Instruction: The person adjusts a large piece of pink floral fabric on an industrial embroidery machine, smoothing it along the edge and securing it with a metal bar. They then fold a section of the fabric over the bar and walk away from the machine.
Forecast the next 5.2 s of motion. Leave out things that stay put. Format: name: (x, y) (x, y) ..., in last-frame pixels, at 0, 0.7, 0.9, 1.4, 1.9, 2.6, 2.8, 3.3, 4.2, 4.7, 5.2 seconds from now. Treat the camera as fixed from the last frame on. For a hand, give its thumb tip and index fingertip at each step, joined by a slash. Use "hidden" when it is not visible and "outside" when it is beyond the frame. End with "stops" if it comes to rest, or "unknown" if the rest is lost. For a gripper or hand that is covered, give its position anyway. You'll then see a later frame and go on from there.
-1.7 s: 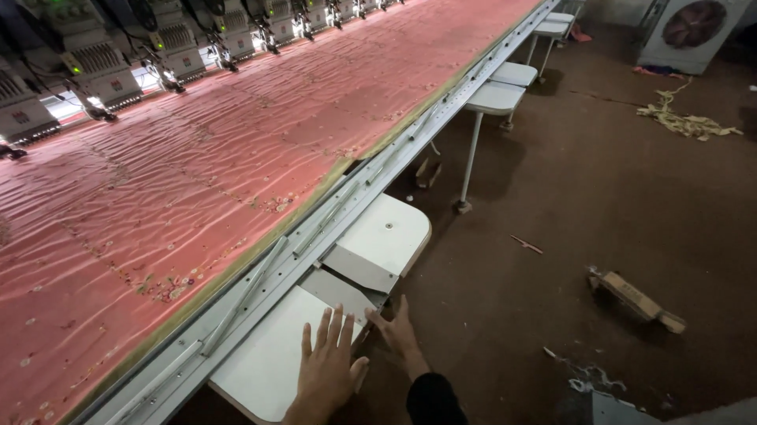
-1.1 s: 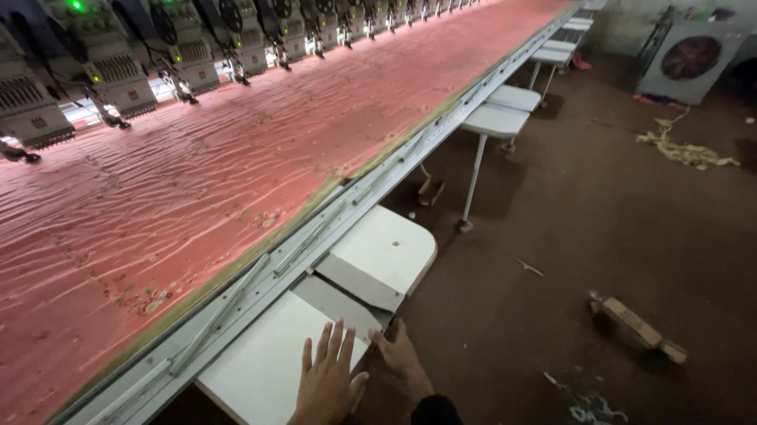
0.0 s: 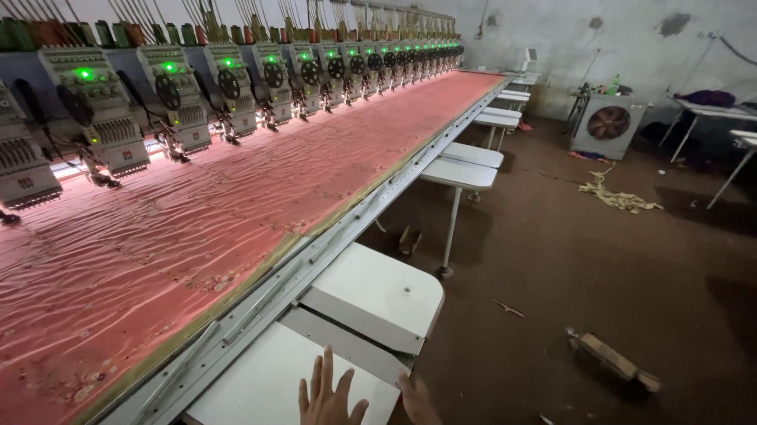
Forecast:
left hand: (370, 401)/(351, 377) (378, 408)/(357, 386) (376, 409)/(355, 383) (373, 411)/(357, 383) (368, 413)/(353, 373) (368, 413)/(342, 360) (363, 414)/(342, 366) (354, 415)/(337, 376) (323, 398)/(294, 356) (316, 401)/(288, 359) (303, 413)/(278, 371)
right hand: (401, 366)/(391, 376) (400, 365)/(399, 373) (400, 366)/(398, 372) (403, 365)/(400, 374) (411, 372)/(413, 376) (410, 380)/(416, 379) (413, 384)/(418, 378) (420, 400)/(420, 379) (416, 384)/(420, 385) (414, 377)/(424, 360) (365, 390)/(364, 375)

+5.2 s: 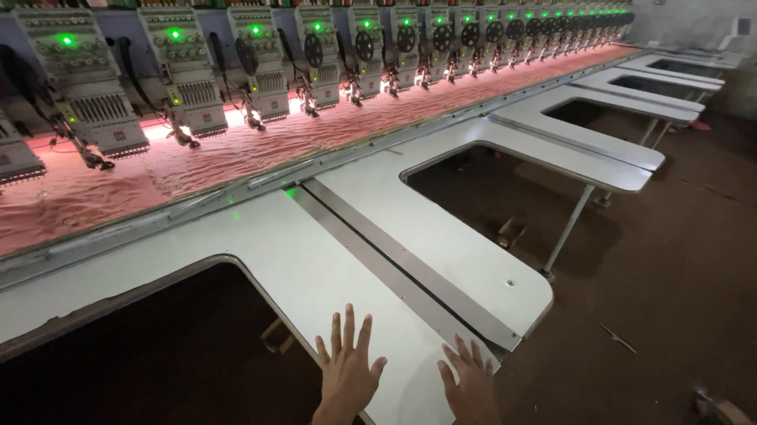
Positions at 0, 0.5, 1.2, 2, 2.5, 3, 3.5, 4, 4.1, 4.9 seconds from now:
left hand: (384, 359)/(369, 316) (376, 371)/(355, 327) (415, 387)/(396, 342) (442, 398)/(425, 350) (450, 394)/(430, 346) (450, 387)/(429, 342) (484, 366)/(475, 330) (608, 297)/(599, 266) (627, 279)/(620, 251) (730, 189)/(733, 171)
right hand: (442, 361)/(443, 347) (449, 376)/(451, 359) (483, 395)/(498, 372) (469, 394)/(487, 378) (473, 386)/(488, 378) (479, 394)/(486, 384) (541, 396)/(563, 380) (673, 335)/(704, 324) (694, 314)/(730, 297) outside

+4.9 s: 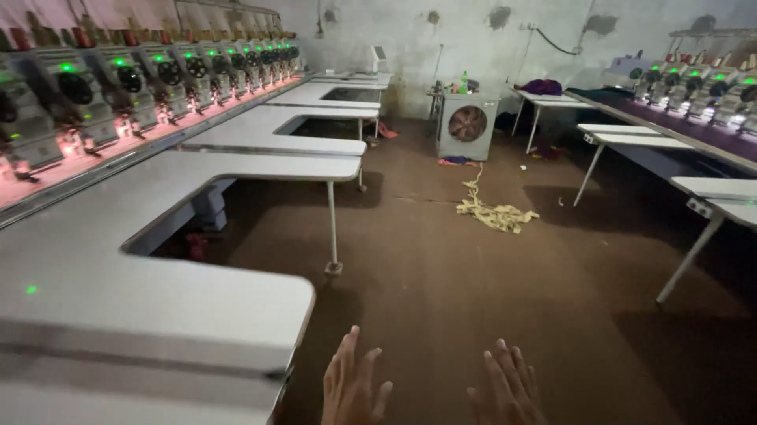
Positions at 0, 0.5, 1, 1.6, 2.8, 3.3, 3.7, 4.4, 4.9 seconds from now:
left hand: (389, 386)/(378, 352) (400, 231)/(392, 213) (409, 170)/(403, 156) (409, 126)/(405, 113) (409, 87)/(404, 80) (405, 77)/(406, 78) (411, 75)/(410, 73) (413, 68)/(411, 66) (412, 67)/(409, 64)
right hand: (468, 393)/(487, 354) (441, 228)/(456, 203) (435, 169)/(443, 150) (428, 130)/(435, 115) (422, 88)/(426, 81) (421, 79)/(425, 76) (419, 75)/(421, 71) (421, 73)/(424, 69) (419, 68)/(420, 65)

